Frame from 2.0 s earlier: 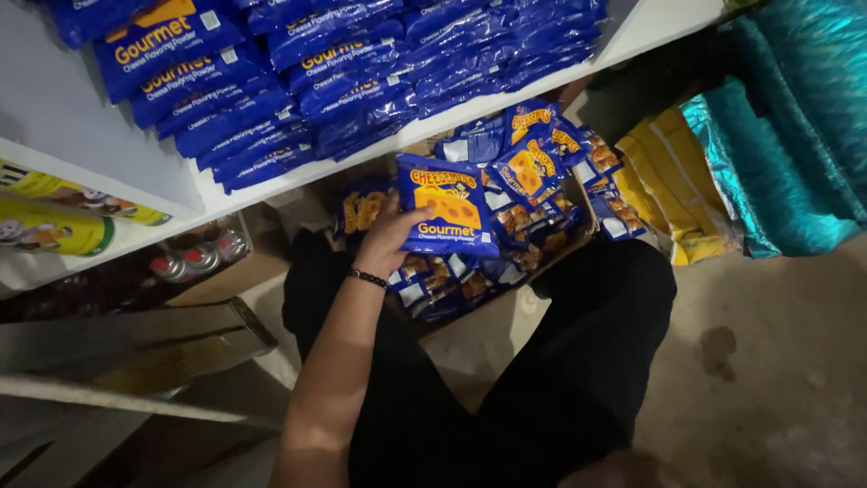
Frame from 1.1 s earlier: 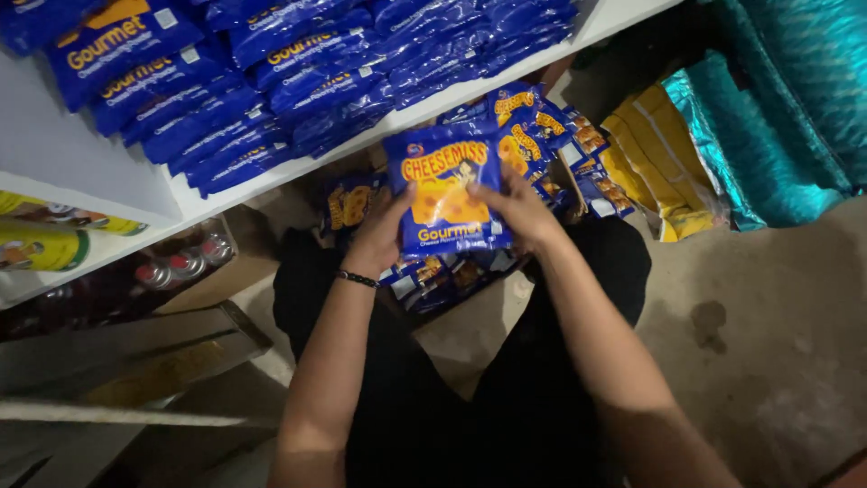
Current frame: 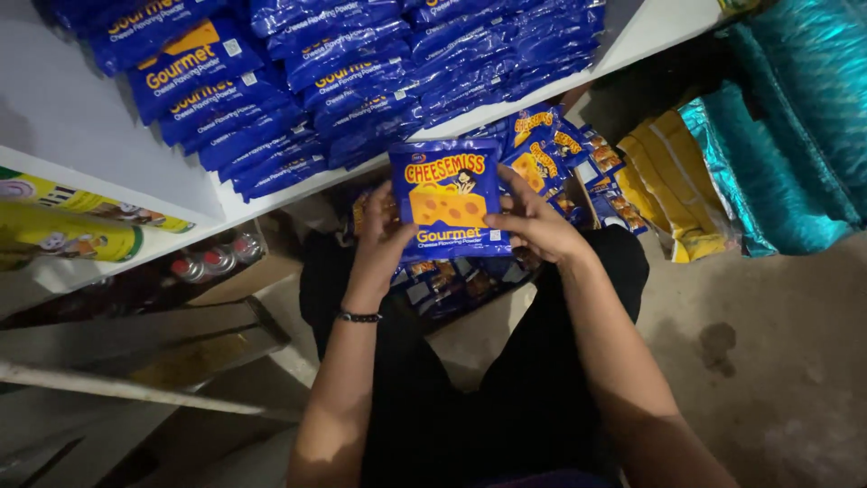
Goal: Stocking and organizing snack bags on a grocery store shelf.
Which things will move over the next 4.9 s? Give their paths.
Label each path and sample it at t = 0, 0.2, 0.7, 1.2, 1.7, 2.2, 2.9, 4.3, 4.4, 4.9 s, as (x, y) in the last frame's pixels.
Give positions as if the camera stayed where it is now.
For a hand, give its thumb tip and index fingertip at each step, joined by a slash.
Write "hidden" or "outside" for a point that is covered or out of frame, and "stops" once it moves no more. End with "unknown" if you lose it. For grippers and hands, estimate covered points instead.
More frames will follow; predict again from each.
blue Cheesemiss cheese powder bag: (448, 199) (442, 193) (385, 144) (320, 78) (287, 7) outside outside outside stops
left hand: (417, 227)/(397, 185) (405, 225)/(381, 180) (349, 191)/(316, 137) (286, 132)/(253, 74) (250, 50)/outside (244, 32)/outside (244, 15)/outside outside outside outside
right hand: (488, 222)/(495, 167) (489, 223)/(494, 157) (453, 177)/(451, 91) (401, 113)/(397, 15) (364, 36)/outside outside (355, 5)/outside outside outside outside

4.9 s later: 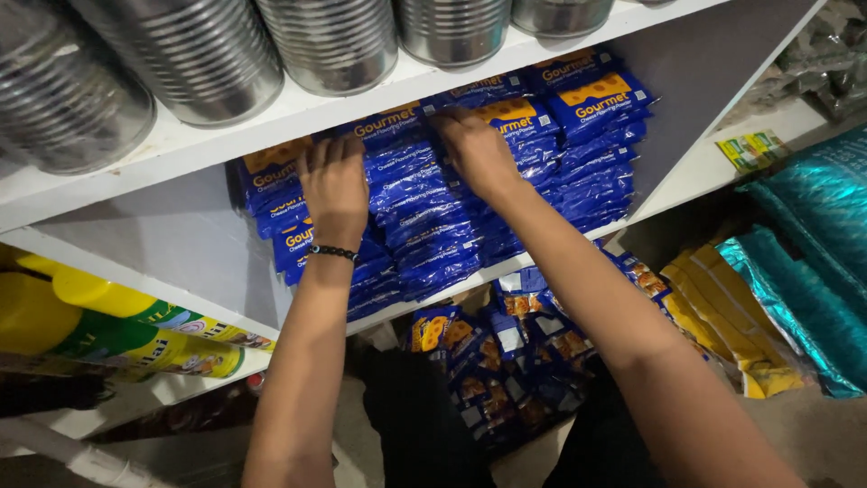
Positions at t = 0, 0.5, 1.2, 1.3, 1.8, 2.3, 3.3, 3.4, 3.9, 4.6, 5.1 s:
left hand: (356, 158)/(357, 146) (355, 155)/(355, 142) (354, 154)/(354, 142) (354, 152)/(353, 141) (377, 173)/(373, 146) (477, 286)/(472, 267) (515, 403)/(504, 390) (510, 414)/(501, 404) (503, 417)/(500, 409) (543, 374)/(542, 361) (543, 380)/(543, 355)
right hand: (450, 138)/(432, 119) (450, 142)/(428, 116) (450, 138)/(429, 117) (452, 140)/(430, 116) (463, 162)/(449, 132) (519, 296)/(516, 285) (543, 395)/(547, 391) (537, 410)/(539, 406) (539, 424)/(536, 417) (562, 380)/(567, 361) (561, 376)/(557, 374)

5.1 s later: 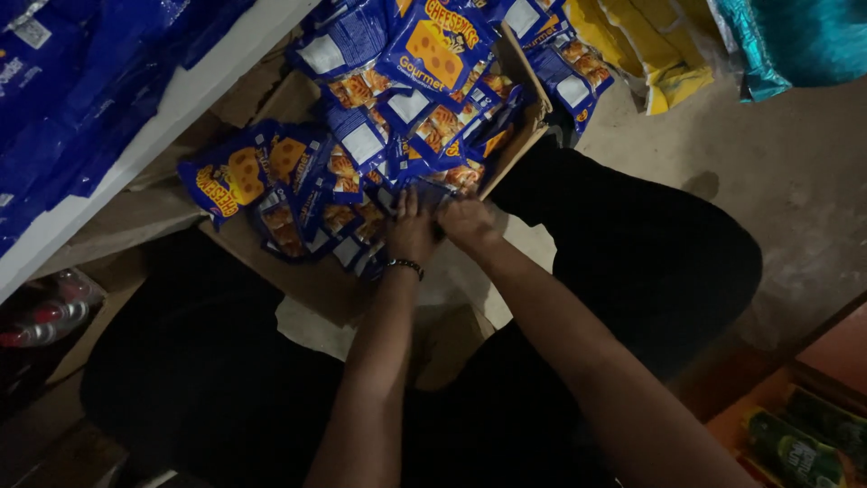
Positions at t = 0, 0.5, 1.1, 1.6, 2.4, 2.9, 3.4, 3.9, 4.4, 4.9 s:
blue Cheesemiss cheese powder bag: (431, 198) (407, 187) (381, 211) (361, 196) (394, 207) (406, 181) (407, 232) (409, 211) (419, 243) (366, 192)
left hand: (432, 227)/(425, 197) (408, 220)/(397, 203) (339, 222)/(352, 208) (334, 240)/(339, 197) (361, 230)/(388, 209) (372, 231)/(390, 212) (350, 247)/(360, 235) (340, 242)/(357, 227) (374, 283)/(382, 234) (349, 236)/(358, 200)
right hand: (449, 219)/(445, 216) (426, 197)/(435, 192) (430, 129)/(437, 96) (396, 174)/(386, 154) (415, 118)/(426, 133) (451, 78)/(455, 103) (415, 165)/(420, 161) (415, 121)/(426, 135) (398, 156)/(408, 160) (413, 137)/(408, 121)

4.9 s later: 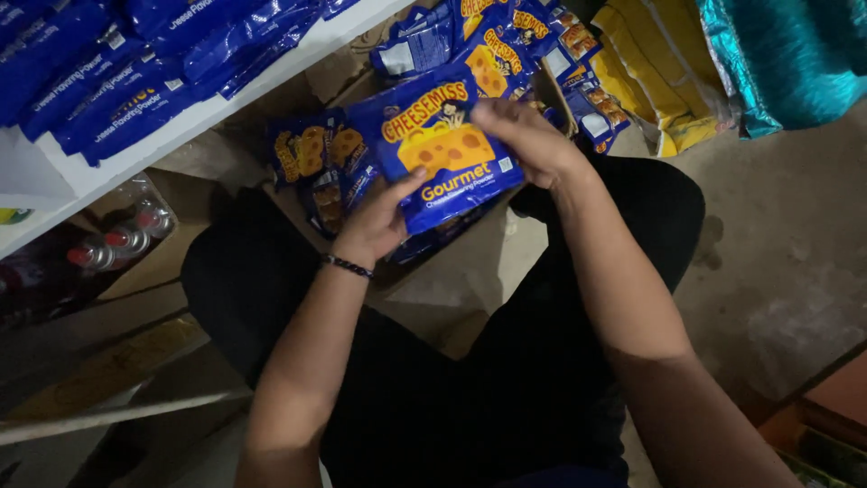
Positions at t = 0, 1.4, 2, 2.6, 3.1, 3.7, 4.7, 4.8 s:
blue Cheesemiss cheese powder bag: (438, 146) (436, 160) (448, 173) (433, 165) (425, 149) (432, 161) (417, 154) (417, 151)
left hand: (421, 173)/(428, 154) (412, 166)/(421, 156) (411, 161)/(425, 150) (419, 170)/(422, 160) (418, 176)/(414, 150) (400, 169)/(404, 156) (380, 184)/(380, 152) (381, 183)/(379, 151)
right hand: (485, 106)/(479, 101) (470, 120)/(465, 125) (479, 102)/(472, 94) (455, 141)/(462, 133) (457, 138)/(457, 132) (460, 153)/(459, 118) (470, 187)/(458, 121) (469, 185)/(459, 116)

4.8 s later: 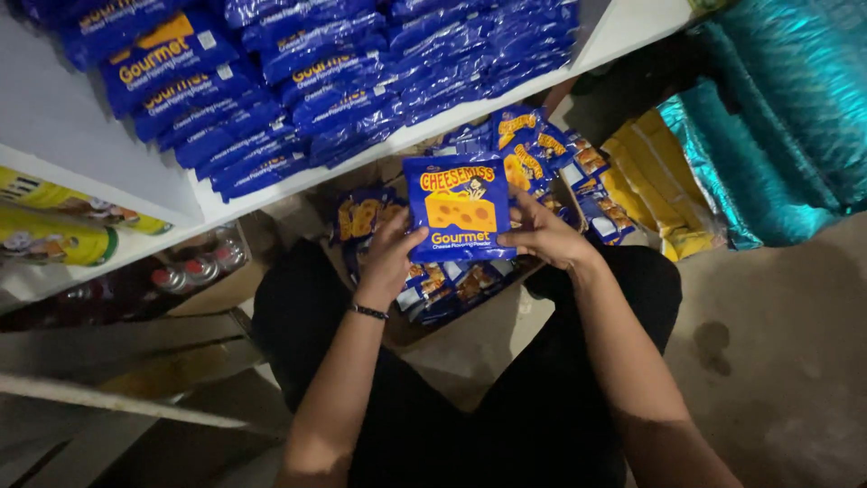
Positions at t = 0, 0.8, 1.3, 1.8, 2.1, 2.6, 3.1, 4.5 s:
blue Cheesemiss cheese powder bag: (459, 207) (483, 114) (488, 26) outside outside outside outside outside
left hand: (426, 229)/(427, 204) (452, 174)/(439, 140) (453, 98)/(433, 52) (460, 63)/(440, 9) (454, 40)/outside outside outside outside
right hand: (500, 241)/(496, 185) (552, 152)/(540, 74) (571, 65)/outside (576, 36)/outside (562, 17)/outside outside outside outside

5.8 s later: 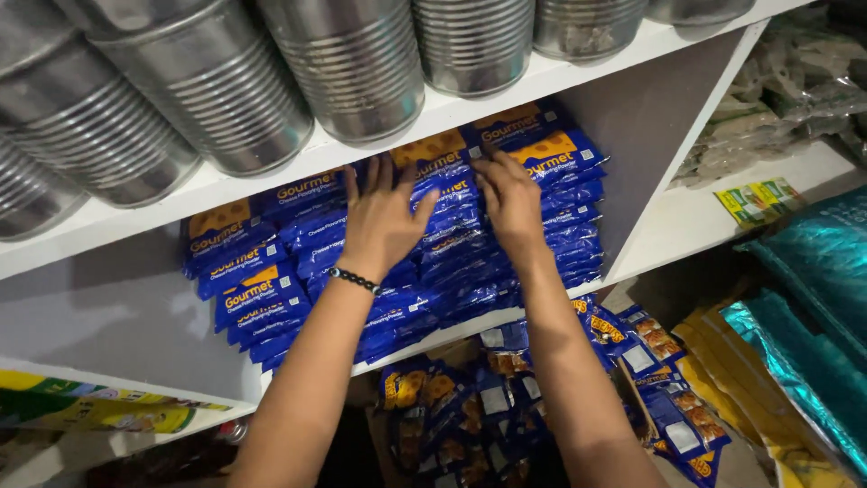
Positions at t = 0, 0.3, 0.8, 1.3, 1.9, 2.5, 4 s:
left hand: (425, 188)/(411, 153) (449, 133)/(444, 127) (424, 141)/(416, 121) (427, 139)/(419, 129) (429, 138)/(422, 119) (440, 393)/(425, 364) outside
right hand: (481, 176)/(477, 158) (474, 177)/(470, 162) (441, 149)/(437, 130) (432, 140)/(431, 121) (456, 160)/(451, 138) (507, 367)/(503, 358) outside/(477, 482)

